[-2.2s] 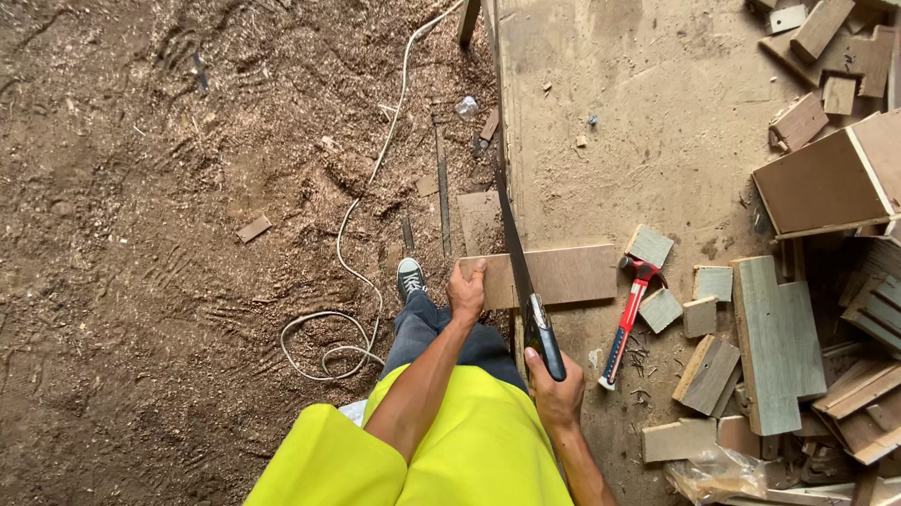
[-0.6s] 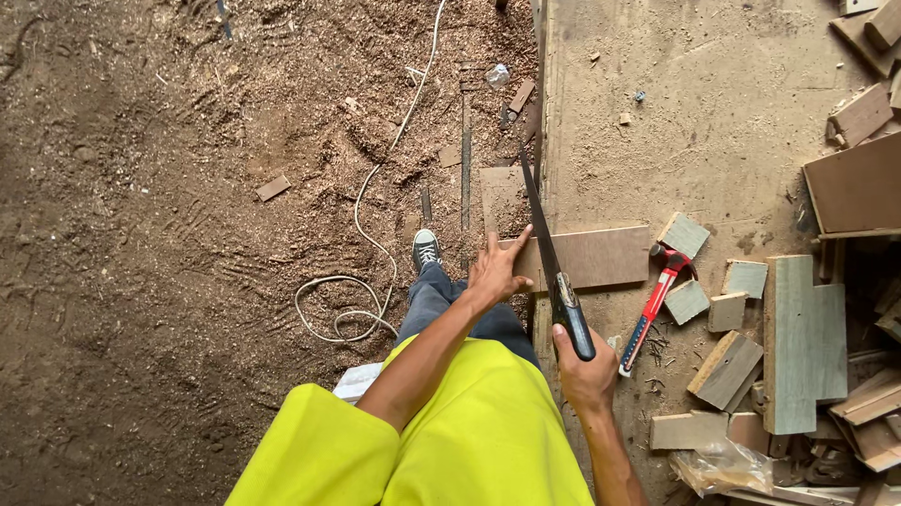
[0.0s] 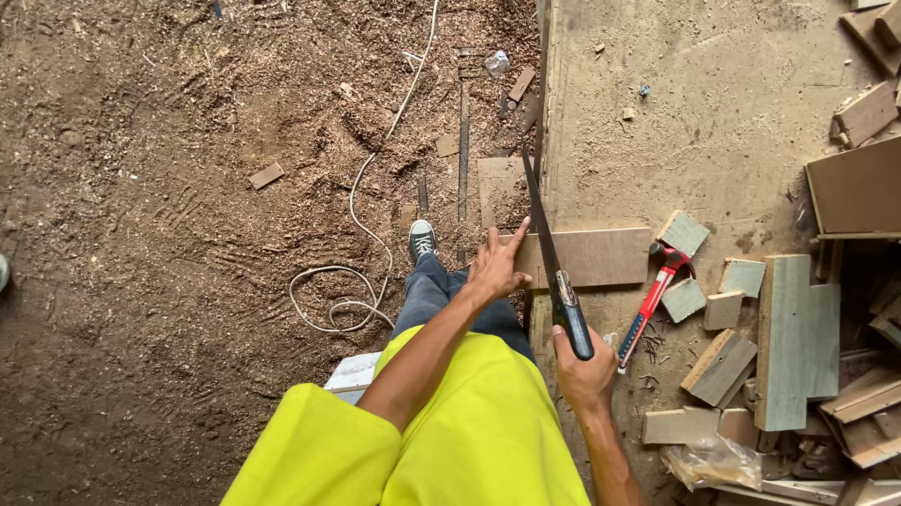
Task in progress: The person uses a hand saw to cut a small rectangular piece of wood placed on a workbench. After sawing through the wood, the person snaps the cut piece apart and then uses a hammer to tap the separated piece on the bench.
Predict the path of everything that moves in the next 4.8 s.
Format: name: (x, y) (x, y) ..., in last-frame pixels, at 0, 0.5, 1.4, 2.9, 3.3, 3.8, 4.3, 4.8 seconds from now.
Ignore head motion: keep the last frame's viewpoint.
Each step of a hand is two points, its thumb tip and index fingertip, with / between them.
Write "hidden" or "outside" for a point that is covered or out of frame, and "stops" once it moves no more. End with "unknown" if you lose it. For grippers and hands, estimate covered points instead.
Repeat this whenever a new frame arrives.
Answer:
hand saw with black handle: (549, 259) (551, 260) (557, 258) (557, 303) (560, 267) (546, 236) (543, 224) (546, 249)
left hand: (529, 284)/(528, 219) (527, 285)/(528, 219) (525, 289)/(528, 225) (529, 291)/(502, 242) stops
right hand: (559, 331)/(558, 345) (563, 330)/(560, 346) (564, 322)/(563, 338) (566, 389)/(565, 406) (570, 349)/(568, 364) (549, 304)/(552, 321) (547, 284)/(553, 299) (553, 314)/(556, 332)

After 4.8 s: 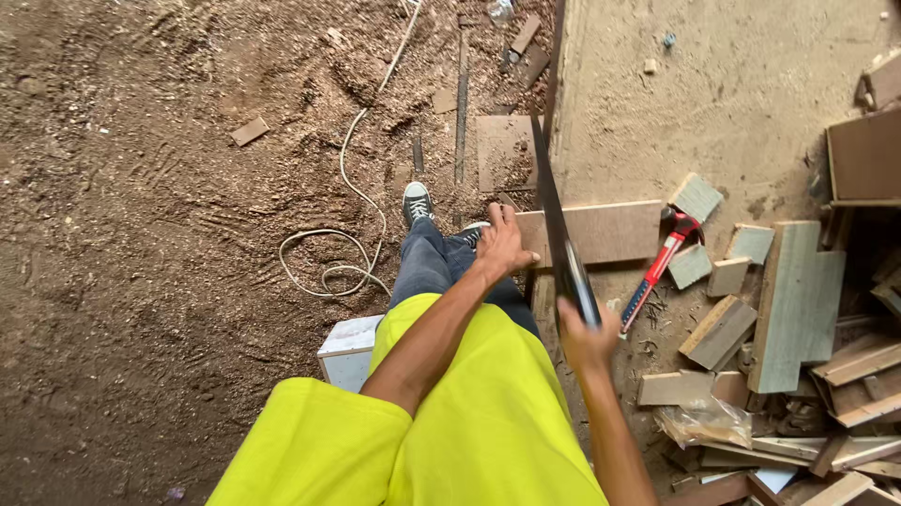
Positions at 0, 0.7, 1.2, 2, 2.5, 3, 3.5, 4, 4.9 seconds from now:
hand saw with black handle: (558, 231) (550, 241) (567, 294) (570, 300) (566, 240) (563, 267) (568, 275) (556, 220) (570, 296)
brown rectangular wooden plank: (581, 233) (570, 249) (572, 244) stops
right hand: (562, 299)/(564, 318) (551, 305)/(560, 321) (579, 396)/(584, 415) (583, 395)/(585, 411) (567, 312)/(571, 325) (566, 352)/(572, 374) (574, 373)/(579, 393) (548, 283)/(554, 299) (578, 394)/(590, 416)

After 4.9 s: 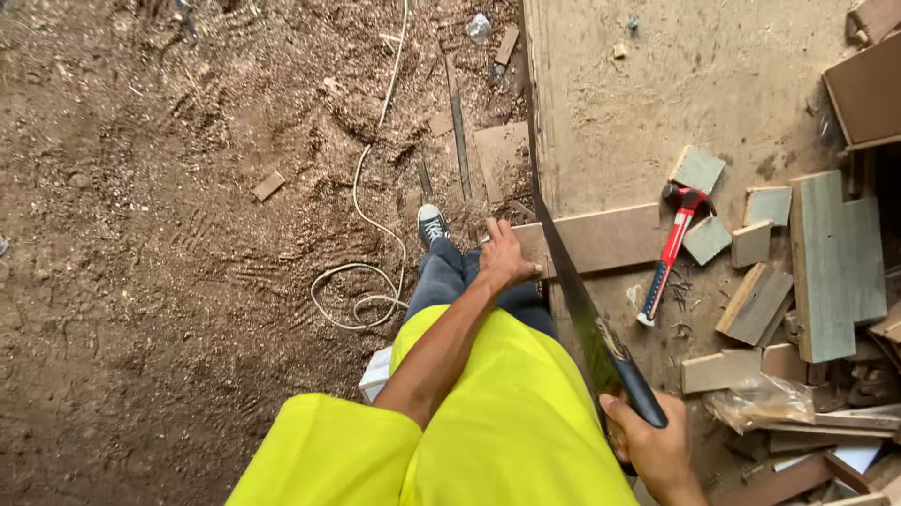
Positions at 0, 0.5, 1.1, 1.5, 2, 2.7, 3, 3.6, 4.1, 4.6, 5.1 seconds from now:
hand saw with black handle: (576, 295) (576, 283) (566, 281) (545, 219) (541, 215) (539, 201) (576, 305) (588, 321) (576, 298) (553, 241) (544, 206)
right hand: (600, 393)/(617, 414) (604, 385)/(620, 410) (590, 365)/(599, 384) (552, 282)/(559, 290) (540, 286)/(554, 285) (548, 272)/(556, 286) (603, 407)/(613, 427) (610, 428)/(623, 453) (592, 390)/(607, 413) (563, 308)/(580, 328) (539, 261)/(547, 271)

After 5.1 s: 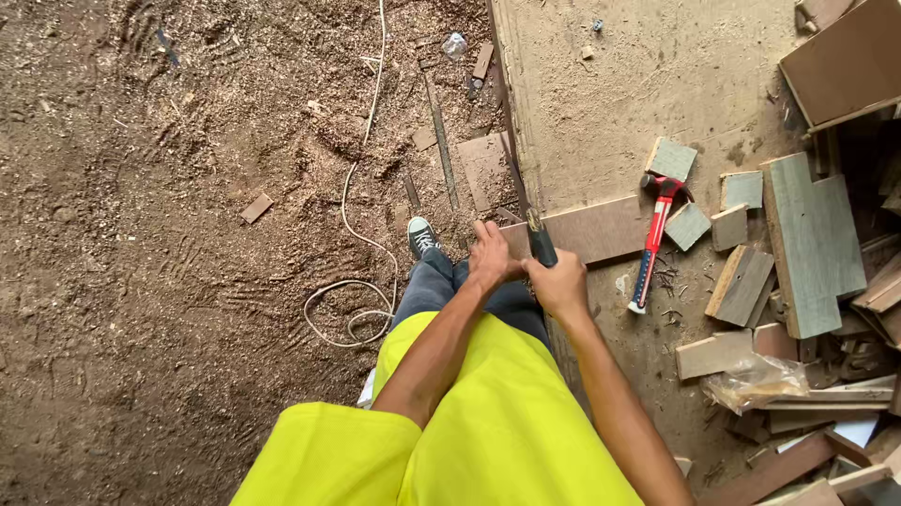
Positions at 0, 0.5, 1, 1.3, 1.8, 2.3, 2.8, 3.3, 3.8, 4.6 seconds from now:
hand saw with black handle: (527, 204) (528, 216) (558, 276) (541, 239) (531, 222) (551, 256) (576, 300) (548, 259) (527, 212) (543, 230)
right hand: (526, 257)/(535, 266) (534, 279)/(549, 291) (580, 353)/(593, 372) (556, 312)/(568, 328) (532, 286)/(547, 296) (573, 329)/(582, 342) (607, 396)/(616, 409) (565, 334)/(581, 354) (526, 275)/(539, 281) (554, 295)/(565, 315)

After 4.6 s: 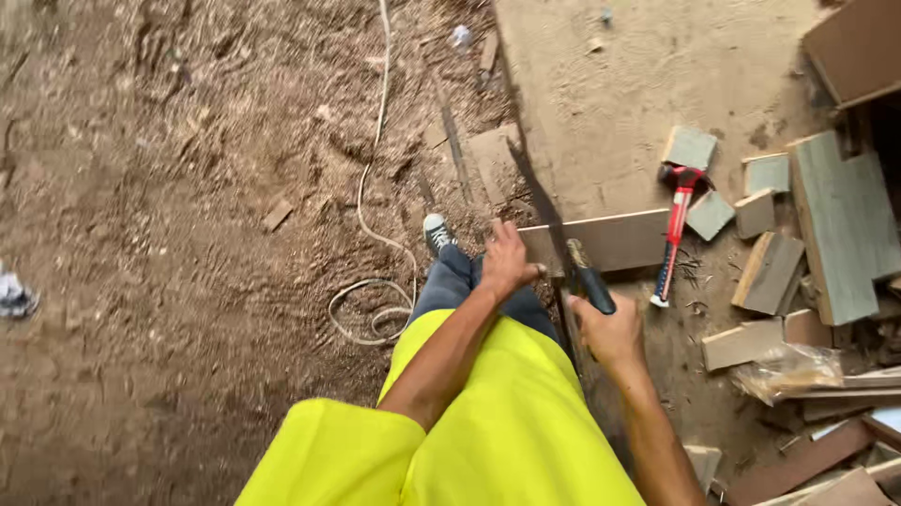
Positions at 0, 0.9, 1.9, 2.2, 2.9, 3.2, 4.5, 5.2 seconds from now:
hand saw with black handle: (556, 233) (565, 273) (536, 227) (588, 293) (573, 269) (540, 230) (591, 292) (556, 246)
brown rectangular wooden plank: (586, 245) (575, 229) stops
left hand: (541, 269)/(507, 228) (536, 259)/(487, 219) (540, 260)/(499, 226) (541, 259)/(498, 227) (543, 262)/(499, 230) (541, 263)/(498, 228) (541, 264)/(497, 229) (541, 259)/(494, 220)
right hand: (569, 301)/(581, 321) (588, 341)/(615, 315) (548, 267)/(570, 248) (634, 355)/(665, 332) (604, 306)/(632, 285) (560, 259)/(583, 241) (636, 348)/(663, 325) (577, 273)/(606, 253)

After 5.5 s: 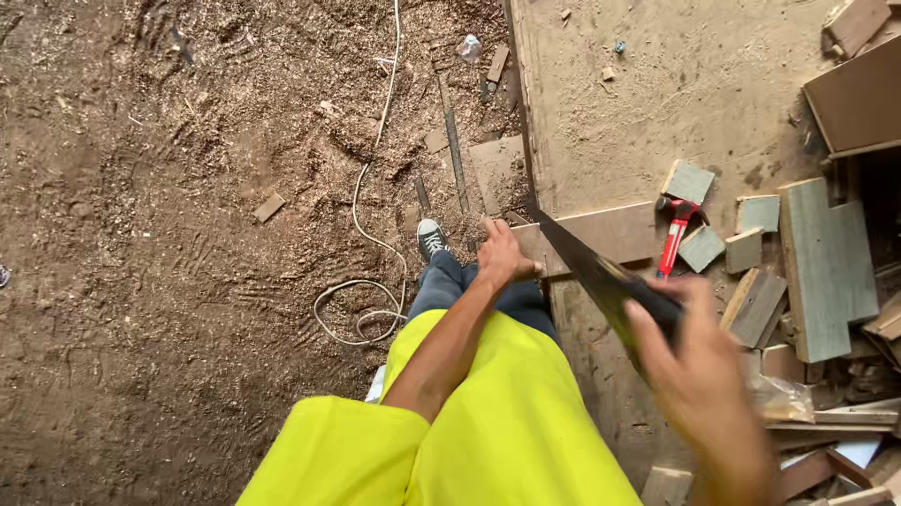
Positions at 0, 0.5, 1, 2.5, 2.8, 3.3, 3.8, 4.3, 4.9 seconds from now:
hand saw with black handle: (594, 275) (554, 223) (585, 262) (554, 227) (577, 263) (604, 275) (599, 273) (556, 221) (621, 279)
right hand: (638, 313)/(662, 295) (569, 250)/(590, 236) (618, 302)/(641, 281) (570, 241)/(594, 225) (607, 292)/(631, 270) (653, 300)/(678, 282) (653, 290)/(680, 273) (569, 246)/(594, 228) (662, 316)/(694, 284)

